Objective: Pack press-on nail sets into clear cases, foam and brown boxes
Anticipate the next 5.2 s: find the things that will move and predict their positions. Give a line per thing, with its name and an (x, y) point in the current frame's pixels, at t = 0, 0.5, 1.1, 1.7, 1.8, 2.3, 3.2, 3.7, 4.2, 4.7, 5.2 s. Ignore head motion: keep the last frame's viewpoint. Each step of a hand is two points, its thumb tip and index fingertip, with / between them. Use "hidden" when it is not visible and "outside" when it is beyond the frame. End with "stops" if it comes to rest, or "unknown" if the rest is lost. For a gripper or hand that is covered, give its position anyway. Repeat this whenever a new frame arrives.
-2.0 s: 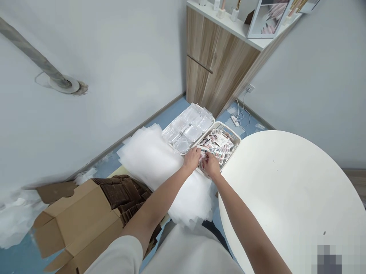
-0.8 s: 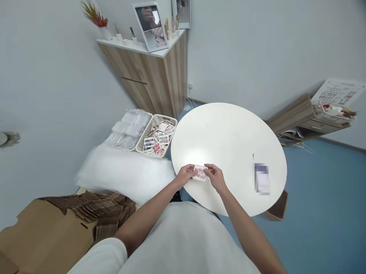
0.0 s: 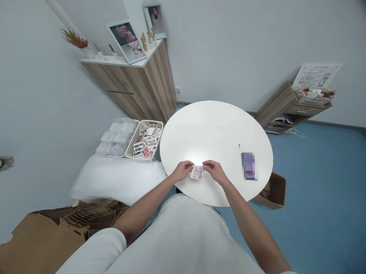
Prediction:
pink press-on nail card: (197, 172) (198, 172) (197, 172) (180, 164) (177, 162) (174, 161) (172, 156) (170, 152) stops
left hand: (195, 168)/(196, 168) (191, 168)/(193, 166) (193, 169)/(196, 167) (177, 171)/(177, 159) (174, 169)/(175, 157) (171, 166)/(171, 158) (170, 169)/(171, 161) (169, 163)/(169, 156) (168, 164)/(168, 157) (168, 167)/(169, 160) (150, 171)/(149, 163)
right hand: (204, 167)/(204, 166) (206, 169)/(208, 170) (203, 182)/(202, 170) (185, 171)/(184, 162) (182, 169)/(181, 161) (178, 166)/(176, 160) (172, 168)/(174, 161) (170, 163)/(172, 156) (170, 164)/(172, 157) (177, 169)/(177, 160) (165, 167)/(160, 161)

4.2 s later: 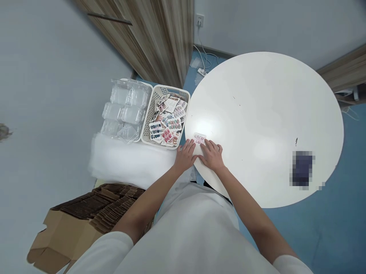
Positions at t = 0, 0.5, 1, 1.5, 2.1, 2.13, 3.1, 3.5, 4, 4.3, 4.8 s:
clear hinged plastic case: hidden hidden hidden (125, 134) (125, 134) (125, 134) (124, 139) (154, 161) (223, 195) (270, 205) (283, 190)
left hand: (197, 155)/(197, 144) (199, 161)/(199, 150) (180, 170)/(177, 158) (136, 162)/(129, 151) (120, 146)/(118, 139) (120, 145)/(117, 138) (121, 146)/(122, 144) (144, 170)/(148, 166) (214, 193)/(212, 181) (261, 205)/(257, 190) (278, 183)/(271, 173)
right hand: (200, 156)/(201, 145) (209, 163)/(210, 151) (199, 166)/(192, 157) (156, 158)/(151, 150) (135, 140)/(138, 130) (135, 139)/(137, 130) (133, 144)/(137, 133) (161, 162)/(164, 147) (236, 201)/(234, 182) (284, 209)/(281, 188) (291, 196)/(283, 188)

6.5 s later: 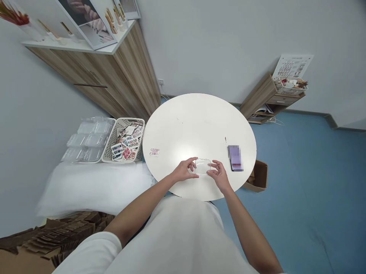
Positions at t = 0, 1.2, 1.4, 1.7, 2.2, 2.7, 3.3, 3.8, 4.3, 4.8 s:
left hand: (198, 178)/(198, 159) (199, 178)/(199, 164) (199, 176)/(198, 161) (199, 178)/(197, 160) (199, 177)/(195, 159) (198, 175)/(194, 161) (198, 172)/(195, 164) (196, 174)/(194, 166) (196, 173)/(195, 165) (178, 172)/(175, 161)
right hand: (209, 173)/(212, 162) (205, 175)/(205, 166) (206, 174)/(206, 164) (211, 155)/(208, 160) (211, 158)/(207, 159) (208, 172)/(208, 165) (206, 171)/(206, 164) (206, 176)/(206, 166) (206, 174)/(206, 165) (195, 170)/(196, 162)

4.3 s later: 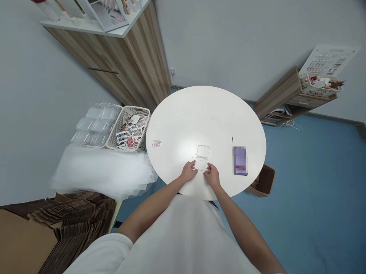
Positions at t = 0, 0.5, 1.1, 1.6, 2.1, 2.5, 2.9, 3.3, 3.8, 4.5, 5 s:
pink press-on nail card: (157, 143) (157, 143) (157, 143) (157, 144) (157, 144) (159, 147) (173, 154) (197, 166) (201, 164) stops
left hand: (197, 171)/(197, 163) (178, 167)/(176, 156) (151, 150)/(155, 140) (152, 150)/(156, 140) (151, 150)/(155, 139) (155, 152)/(159, 142) (169, 160)/(172, 148) (192, 173)/(194, 159) (197, 172)/(198, 159) (196, 170)/(199, 158) (195, 167)/(194, 159)
right hand: (206, 173)/(207, 163) (196, 168)/(198, 160) (163, 152)/(166, 144) (162, 151)/(164, 141) (162, 150)/(164, 142) (165, 154)/(167, 143) (178, 161)/(180, 149) (201, 173)/(203, 161) (205, 172)/(207, 160) (206, 171)/(206, 160) (209, 170)/(210, 160)

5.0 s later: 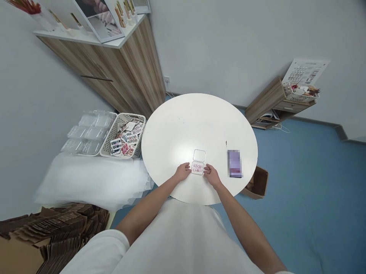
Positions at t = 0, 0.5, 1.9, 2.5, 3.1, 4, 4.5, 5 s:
pink press-on nail card: (197, 168) (198, 169) (201, 176) (201, 172) (201, 171) (201, 167) (179, 163) (153, 151)
clear hinged plastic case: (198, 163) (199, 164) (202, 169) (201, 172) (201, 171) (201, 167) (179, 163) (154, 151)
left hand: (192, 172)/(190, 164) (193, 170)/(192, 165) (195, 174)/(196, 169) (194, 171)/(196, 167) (197, 177)/(196, 171) (197, 174)/(195, 164) (175, 171)/(173, 161) (153, 158)/(151, 149)
right hand: (205, 174)/(206, 164) (206, 176)/(206, 165) (210, 166)/(209, 161) (211, 170)/(208, 164) (207, 176)/(209, 166) (207, 173)/(207, 164) (185, 170)/(183, 161) (157, 158)/(158, 150)

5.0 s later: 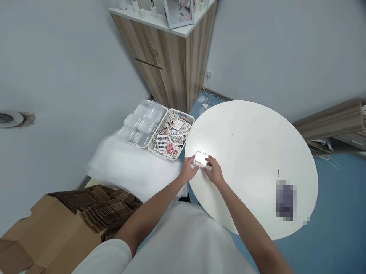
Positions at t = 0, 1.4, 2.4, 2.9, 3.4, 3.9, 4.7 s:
pink press-on nail card: (201, 160) (197, 149) stops
clear hinged plastic case: (201, 160) (197, 149) stops
white foam sheet: (136, 167) (136, 167) (136, 167) (136, 170) (135, 171) (167, 164) (235, 186)
left hand: (199, 167)/(196, 155) (190, 178)/(186, 166) (156, 184)/(152, 177) (153, 181)/(149, 176) (149, 178)/(142, 176) (169, 175)/(160, 170) (225, 179)/(225, 172)
right hand: (204, 168)/(205, 159) (202, 165)/(205, 153) (156, 178)/(157, 167) (154, 167)/(151, 160) (153, 173)/(139, 169) (190, 170)/(182, 158) (257, 190)/(258, 179)

